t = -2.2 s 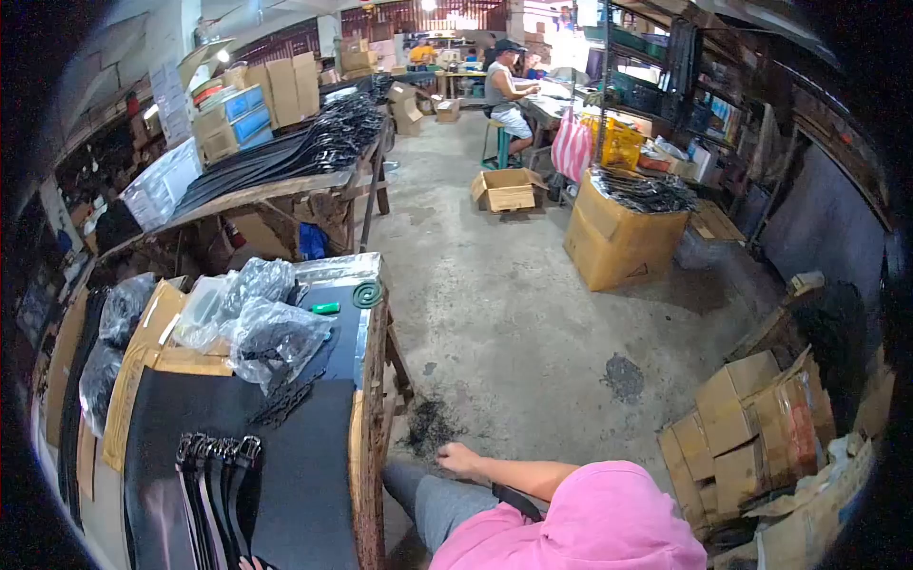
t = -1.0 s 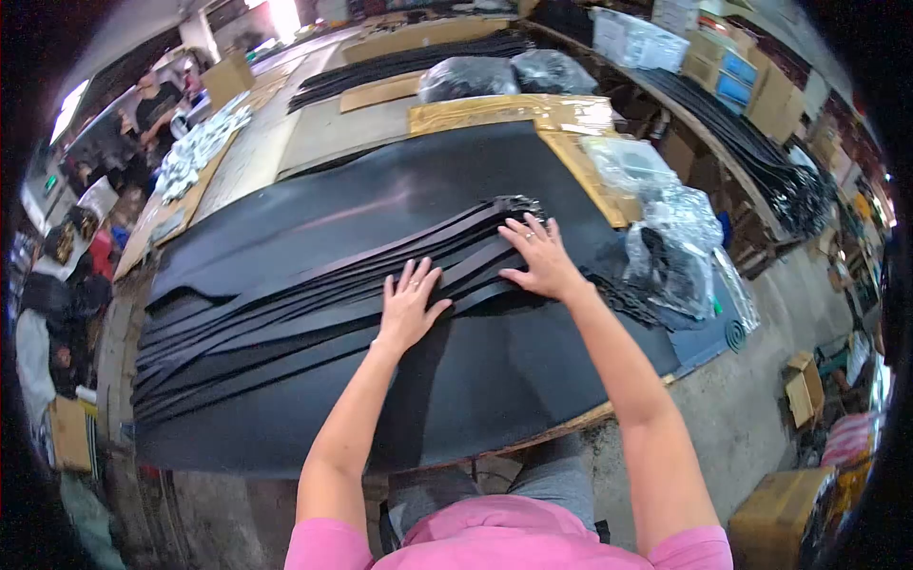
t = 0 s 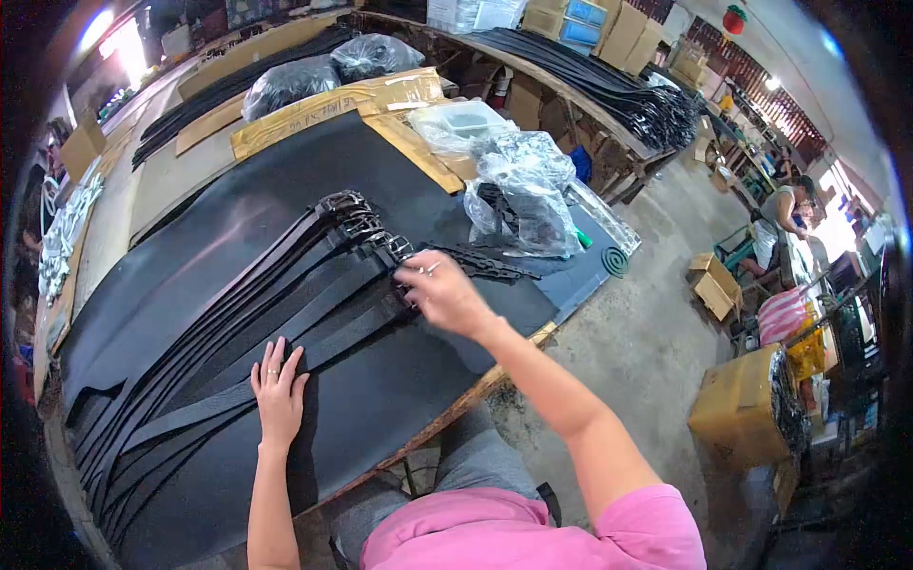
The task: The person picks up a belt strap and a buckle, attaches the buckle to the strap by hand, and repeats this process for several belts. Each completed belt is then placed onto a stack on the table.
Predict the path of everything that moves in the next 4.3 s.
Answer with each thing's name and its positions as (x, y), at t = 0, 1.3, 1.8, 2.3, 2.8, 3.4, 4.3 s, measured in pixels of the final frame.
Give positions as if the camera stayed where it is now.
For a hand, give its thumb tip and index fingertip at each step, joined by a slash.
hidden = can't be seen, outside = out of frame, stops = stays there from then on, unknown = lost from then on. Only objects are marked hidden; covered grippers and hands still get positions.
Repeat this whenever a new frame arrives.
black belt with metal buckle: (257, 385) (257, 389) (247, 386) (248, 405) (257, 403) (264, 407) (224, 411)
black plastic hang tag: hidden (494, 304) (446, 292) (412, 322) (431, 353) (453, 371) (490, 382)
left hand: (302, 377)/(298, 351) (417, 293)/(410, 287) (400, 285)/(393, 284) (408, 332)/(404, 332) (432, 356)/(420, 331) (441, 382)/(450, 366) (470, 400)/(455, 398)
right hand: (413, 299)/(404, 276) (505, 303)/(497, 294) (459, 300)/(456, 299) (431, 341)/(413, 313) (464, 354)/(444, 341) (470, 372)/(475, 373) (491, 386)/(491, 391)

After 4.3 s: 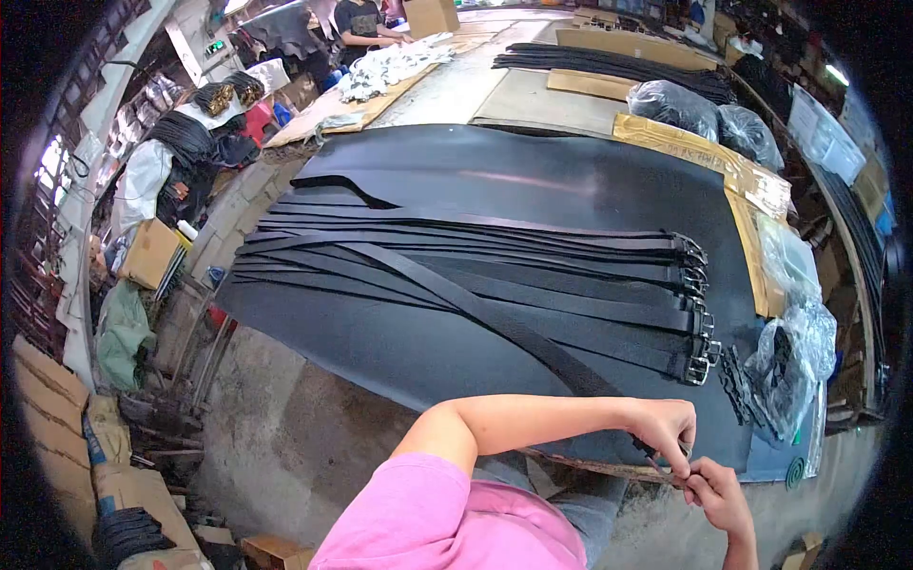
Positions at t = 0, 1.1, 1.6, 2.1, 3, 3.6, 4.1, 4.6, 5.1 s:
black belt with metal buckle: (464, 302) (441, 298) (528, 357) (542, 400) stops
black belt with metal buckle: (492, 311) (492, 311) (492, 311) (492, 311) (489, 306) (496, 311) (496, 322) (489, 327) (489, 335)
black plastic hang tag: (682, 477) hidden (723, 405) (721, 443) stops
black plastic hang tag: hidden hidden hidden hidden (747, 390) (767, 451) (735, 447) (720, 417) (714, 420)
left hand: (680, 477)/(668, 467) (225, 222)/(225, 198) (214, 255)/(217, 234) (264, 306)/(260, 296) (699, 377)/(700, 369) (705, 380)/(703, 372) (708, 388)/(706, 381) (710, 396)/(704, 393) (706, 426)/(708, 416)
right hand: (691, 481)/(686, 484) (834, 393)/(831, 380) (718, 403)/(725, 420) (727, 421)/(735, 424) (752, 397)/(752, 394) (777, 448)/(777, 440) (740, 451)/(738, 444) (719, 425)/(726, 407) (712, 445)/(728, 411)

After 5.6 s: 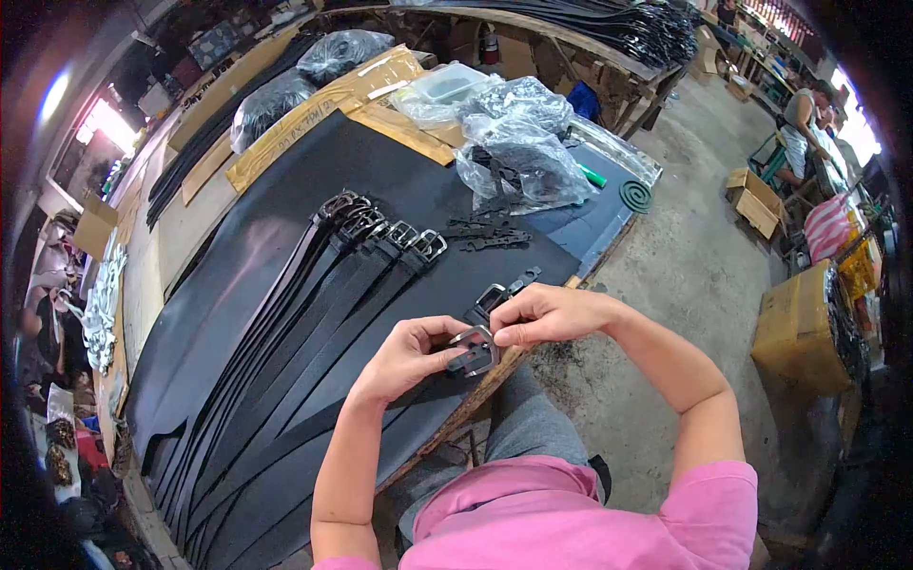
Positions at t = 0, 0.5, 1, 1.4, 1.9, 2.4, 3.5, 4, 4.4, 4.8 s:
black belt with metal buckle: (311, 427) (298, 439) (295, 444) (305, 398) (323, 421) (334, 437) (482, 362) stops
black plastic hang tag: (478, 338) (543, 366) (519, 372) (547, 210) (490, 229) (487, 271) hidden hidden hidden hidden
black plastic hang tag: hidden hidden hidden hidden hidden hidden (494, 254) (476, 265) (469, 272) (476, 267)
left hand: (471, 353)/(478, 337) (525, 378)/(504, 386) (517, 396)/(500, 393) (279, 438)/(285, 415) (127, 560)/(117, 548) (199, 562)/(185, 554) (429, 349)/(406, 319) (451, 368)/(425, 328) (450, 370)/(437, 336) (441, 370)/(438, 339)
right hand: (500, 346)/(510, 351) (525, 368)/(538, 381) (527, 388)/(526, 393) (546, 208)/(564, 230) (486, 229)/(512, 237) (465, 277)/(484, 271) (504, 267)/(506, 266) (498, 268)/(500, 266) (494, 279)/(494, 274) (499, 285)/(493, 274)

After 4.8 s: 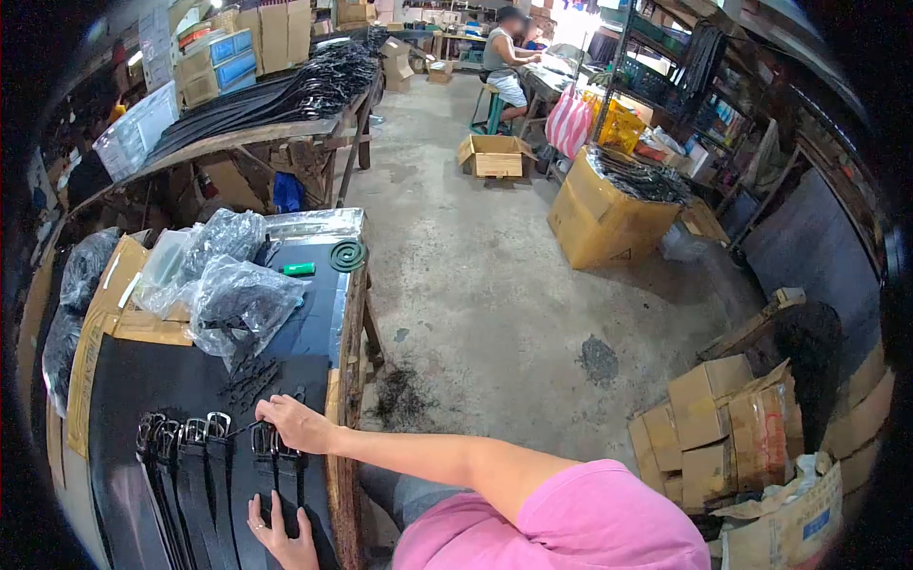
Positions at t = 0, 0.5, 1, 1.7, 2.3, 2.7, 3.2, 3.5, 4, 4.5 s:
black plastic hang tag: (250, 425) (262, 427) hidden hidden hidden hidden (277, 467) (274, 465) (285, 464) (297, 470)
left hand: (297, 517)/(272, 497) (297, 517)/(274, 496) (297, 518)/(274, 497) (295, 521)/(279, 496) (308, 558)/(287, 537) (300, 556)/(279, 538) (297, 512)/(275, 493) (301, 513)/(279, 492) (310, 511)/(288, 486) (310, 509)/(287, 481)
right hand: (277, 425)/(266, 420) (266, 430)/(263, 425) (276, 441)/(254, 432) (279, 447)/(258, 439) (286, 493)/(263, 484) (280, 484)/(264, 483) (287, 470)/(273, 465) (279, 458)/(266, 462) (291, 456)/(284, 456) (307, 465)/(294, 467)

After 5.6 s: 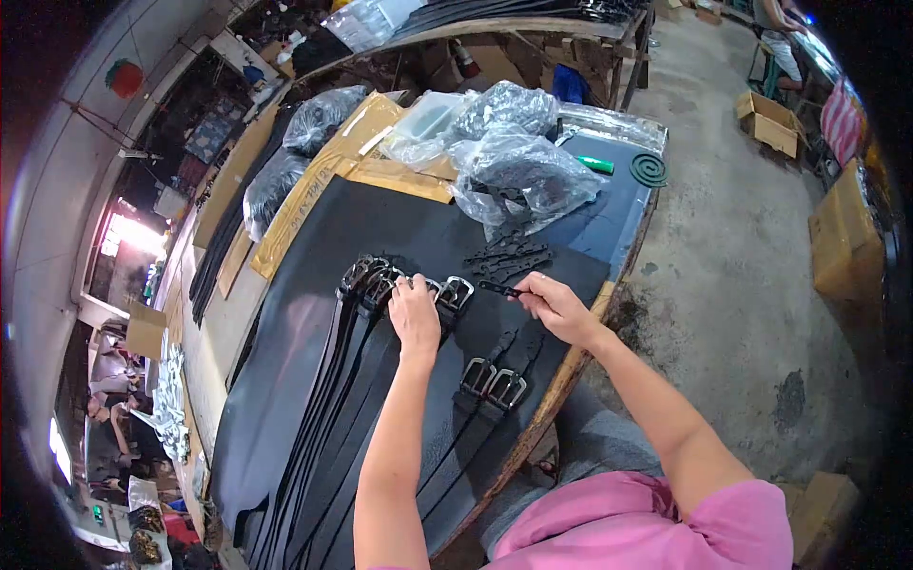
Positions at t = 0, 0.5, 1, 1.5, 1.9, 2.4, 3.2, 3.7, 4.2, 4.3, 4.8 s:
black belt with metal buckle: (359, 420) (316, 467) (328, 517) (330, 516) (329, 510) (339, 498) (335, 496) (360, 477) (364, 476) (363, 473) (364, 490)
black plastic hang tag: (499, 289) (445, 313) (394, 393) (407, 426) (414, 424) (438, 430) (543, 406) (575, 409) (576, 415) (572, 404) (551, 379)
left hand: (430, 294)/(421, 286) (341, 310)/(347, 312) (400, 426)/(406, 410) (419, 437)/(421, 425) (422, 450)/(423, 438) (439, 449)/(433, 437) (489, 457)/(497, 441) (554, 452)/(548, 444) (557, 445)/(543, 441) (551, 436)/(542, 428) (385, 458)/(366, 441)
right hand: (523, 298)/(519, 293) (471, 328)/(468, 314) (427, 426)/(391, 415) (445, 436)/(410, 432) (454, 432)/(418, 434) (460, 436)/(427, 441) (533, 443)/(542, 446) (562, 436)/(573, 434) (573, 442)/(569, 442) (572, 429)/(563, 427) (498, 276)/(522, 290)

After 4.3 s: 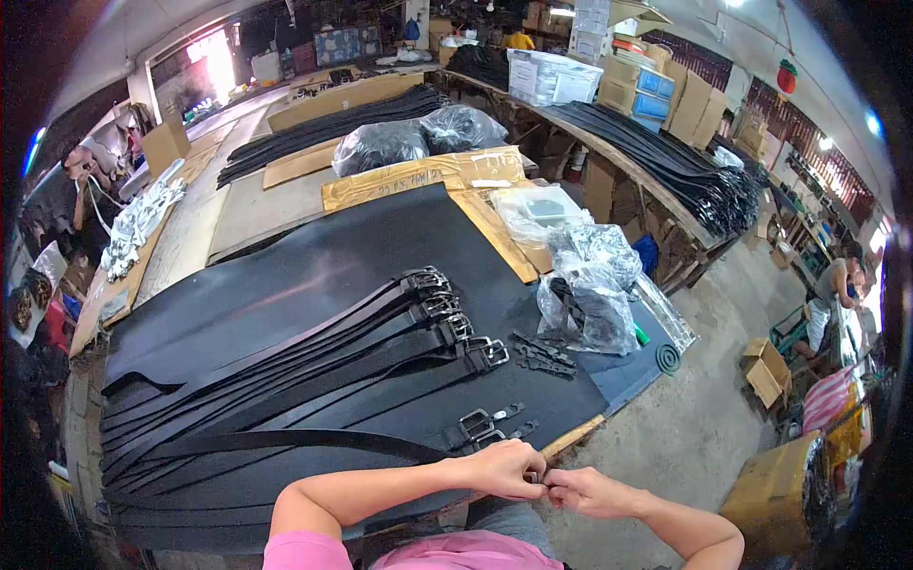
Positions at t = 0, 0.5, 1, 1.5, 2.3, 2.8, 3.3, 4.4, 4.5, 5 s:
black belt with metal buckle: (314, 437) (296, 446) (253, 462) (336, 512) (353, 504) (329, 508) (356, 492) stops
black belt with metal buckle: (285, 379) (285, 379) (285, 379) (285, 379) (285, 379) (285, 379) (285, 379) (306, 387) (306, 391) (297, 449)
black plastic hang tag: (544, 482) (537, 457) (530, 433) (524, 410) (516, 420) (508, 426) (515, 423) (515, 423) (515, 423) hidden
black plastic hang tag: hidden hidden hidden hidden hidden hidden hidden (566, 356) (558, 366) (520, 384)
left hand: (544, 493)/(531, 486) (392, 446)/(394, 424) (76, 476)/(66, 450) (94, 499)/(86, 476) (144, 507)/(138, 521) (148, 510)/(144, 520) unknown
right hand: (554, 495)/(545, 492) (585, 373)/(584, 389) (620, 298)/(616, 295) (510, 419)/(525, 422) (501, 425)/(509, 428) (490, 438)/(502, 440) unknown

